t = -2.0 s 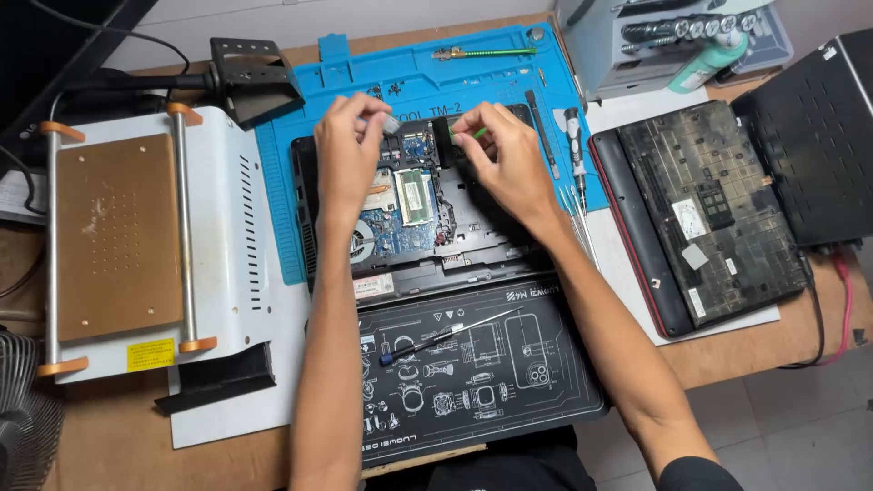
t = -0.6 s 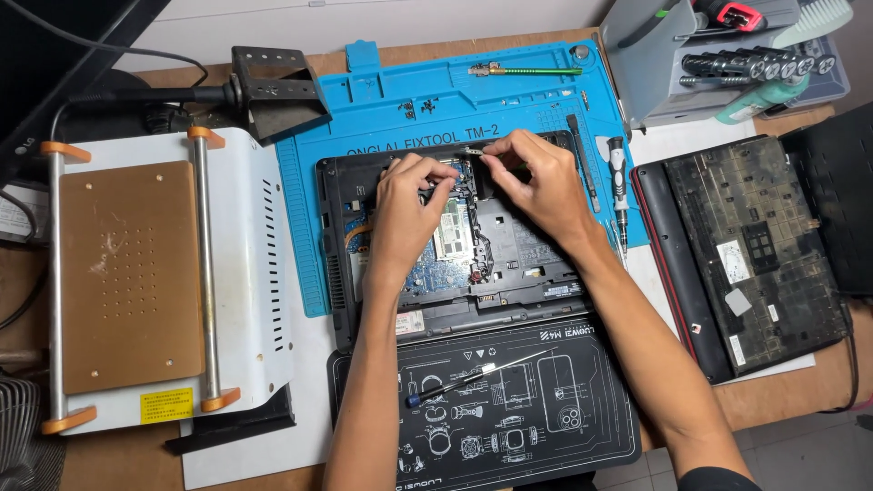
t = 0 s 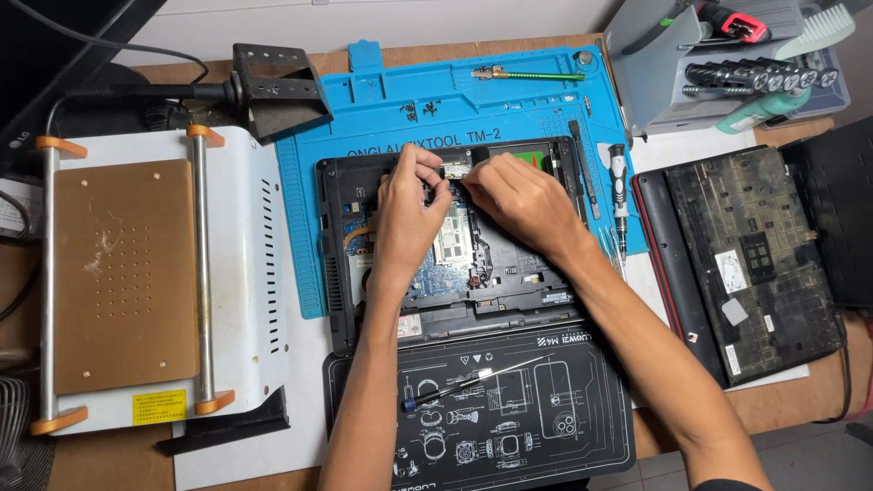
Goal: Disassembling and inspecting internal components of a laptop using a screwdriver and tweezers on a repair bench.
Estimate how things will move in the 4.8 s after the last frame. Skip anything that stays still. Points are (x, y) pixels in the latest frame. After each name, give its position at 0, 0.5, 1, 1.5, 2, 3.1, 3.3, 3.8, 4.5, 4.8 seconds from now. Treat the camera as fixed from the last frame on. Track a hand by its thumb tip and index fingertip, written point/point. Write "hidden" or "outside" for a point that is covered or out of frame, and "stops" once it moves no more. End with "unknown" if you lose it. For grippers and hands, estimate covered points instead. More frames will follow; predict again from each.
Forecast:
right hand: (471, 179)/(477, 184) (468, 180)/(473, 186) (462, 181)/(464, 182) (463, 182)/(466, 173) (463, 181)/(463, 170) (461, 185)/(467, 178) (462, 181)/(464, 177) (466, 186)/(466, 180) (459, 179)/(467, 170) (459, 179)/(463, 168)

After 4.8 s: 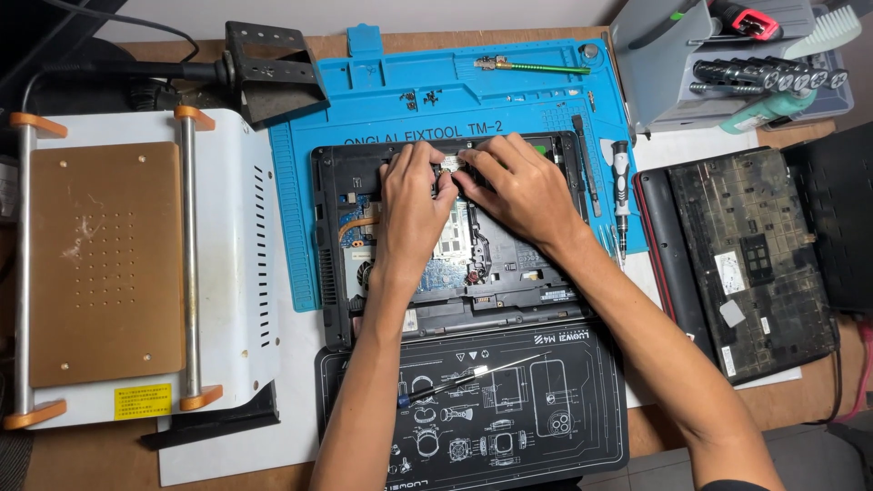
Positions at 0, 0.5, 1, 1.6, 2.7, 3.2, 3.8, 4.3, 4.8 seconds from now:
small wireless card with white label: (449, 162) (451, 163) (493, 126) (477, 127) stops
black screwdriver with blue cap: (468, 376) (468, 376) (468, 376) (461, 383) (566, 166) (425, 93) (429, 107) (694, 127) (651, 151)
left hand: (441, 177)/(442, 157) (434, 180)/(442, 164) (428, 179)/(439, 158) (428, 169)/(442, 159) (349, 150)/(364, 148) (343, 149)/(357, 147) (344, 149)/(358, 150) (352, 146)/(364, 148) (356, 148)/(366, 147)
right hand: (461, 171)/(465, 159) (465, 170)/(465, 172) (501, 133)/(496, 130) (449, 373)/(464, 370) (598, 156)/(613, 146) (447, 106)/(454, 98) (453, 123)/(451, 113) (714, 80)/(719, 102) (634, 165)/(617, 173)

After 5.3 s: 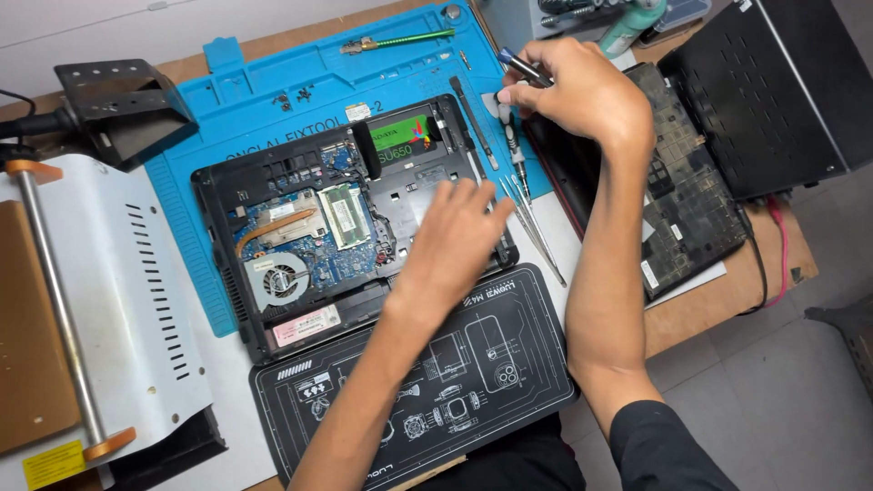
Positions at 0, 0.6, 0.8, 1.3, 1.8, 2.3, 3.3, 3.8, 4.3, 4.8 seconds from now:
black screwdriver with blue cap: (542, 82) (601, 56) (627, 49) (708, 24) (643, 35) (627, 40) (623, 46) stops
silver metal tweezers: (528, 228) (528, 228) (533, 230) (441, 112) (218, 131) (239, 142) (230, 127) stops
left hand: (478, 228)/(503, 205) (556, 234)/(556, 240) (569, 234)/(571, 239) (451, 128)/(451, 123) (240, 123)/(242, 121) (253, 136)/(264, 123) (241, 124)/(241, 127) (243, 124)/(241, 126) (244, 123)/(243, 126) (245, 125)/(247, 132)
right hand: (504, 94)/(522, 95) (537, 49)/(547, 39) (560, 33)/(566, 24) outside outside outside/(569, 1) (553, 7)/(565, 8) (551, 11)/(564, 10) stops

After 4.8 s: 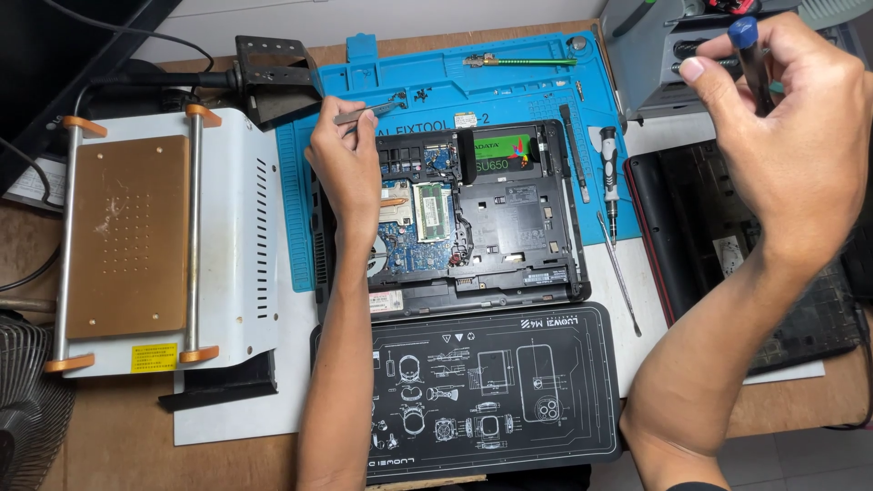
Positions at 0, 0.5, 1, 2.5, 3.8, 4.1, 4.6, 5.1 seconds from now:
right hand: (690, 60)/(706, 59) (686, 61)/(700, 60) (679, 64)/(696, 61) (681, 76)/(695, 63) (680, 78)/(695, 69) stops

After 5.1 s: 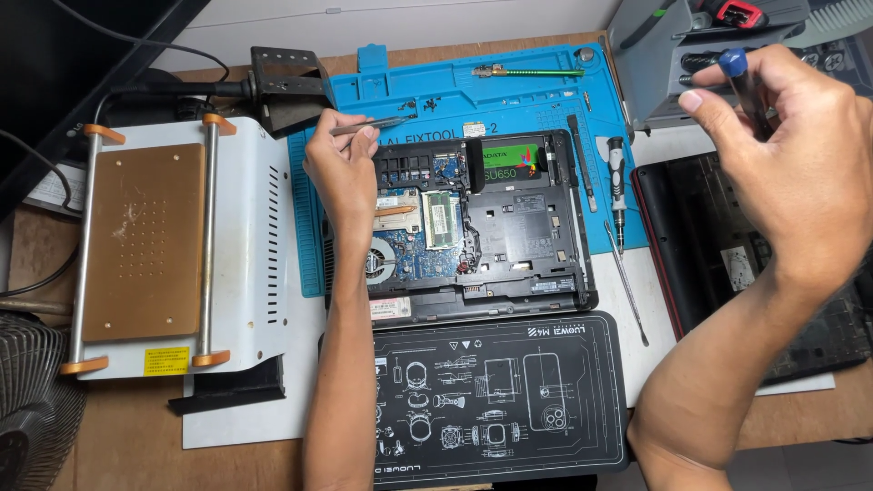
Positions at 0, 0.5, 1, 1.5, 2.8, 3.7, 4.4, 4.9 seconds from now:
black screwdriver with blue cap: (762, 134) (763, 134) (699, 84) (616, 84) (617, 139) (553, 330) (563, 310) (559, 317)
silver metal tweezers: (363, 127) (363, 125) (400, 109) (428, 109) (397, 102) (429, 134) (417, 127) (416, 127)
left hand: (369, 128)/(368, 127) (363, 126)/(366, 125) (368, 122)/(371, 122) (400, 130)/(404, 123) (361, 99)/(365, 86) (374, 108)/(359, 94) (365, 107)/(346, 88) (366, 104)/(354, 90)
right hand: (688, 93)/(703, 85) (690, 92)/(702, 86) (692, 52)/(683, 33) (647, 92)/(686, 81) (678, 90)/(803, 76) (565, 328)/(601, 345) (580, 311)/(620, 308) (577, 318)/(615, 328)

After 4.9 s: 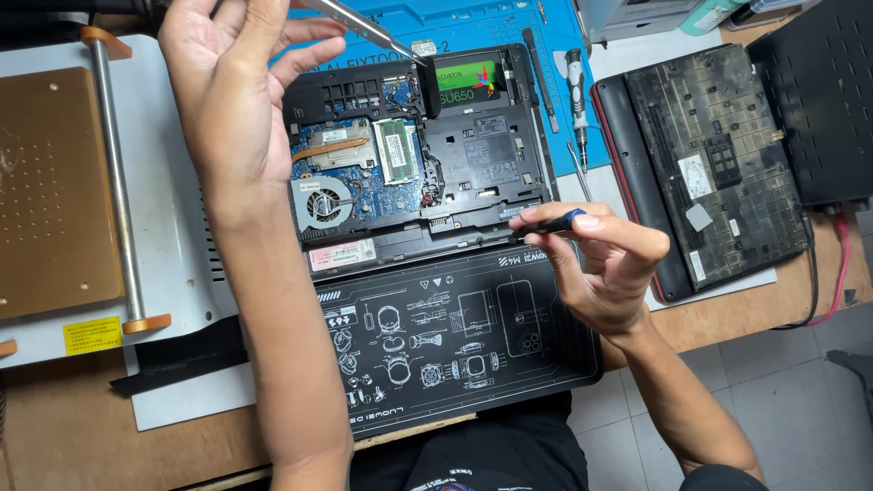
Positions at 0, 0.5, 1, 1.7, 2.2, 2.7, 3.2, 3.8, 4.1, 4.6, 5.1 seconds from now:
black screwdriver with blue cap: (529, 229) (521, 234) (518, 225) (527, 202) (507, 135) (503, 138) (500, 137) (499, 140) (498, 140) (497, 141) (531, 124)
silver metal tweezers: (349, 18) (347, 18) (357, 6) outside (291, 25) (303, 62) (315, 61) (313, 61) (312, 60) (311, 57) (294, 28)
left hand: outside outside outside outside (304, 23)/(296, 15) (326, 49)/(305, 63) (330, 52)/(318, 59) (328, 51)/(317, 57) (329, 51)/(317, 57) (326, 48)/(317, 55) (303, 23)/(301, 33)
right hand: (546, 231)/(588, 228) (545, 235)/(579, 237) (547, 231)/(573, 207) (531, 198)/(538, 173) (529, 144)/(549, 141) (522, 149)/(541, 145) (521, 146)/(539, 142) (517, 149)/(536, 146) (516, 152)/(533, 147) (518, 155)/(535, 149) (560, 129)/(576, 126)

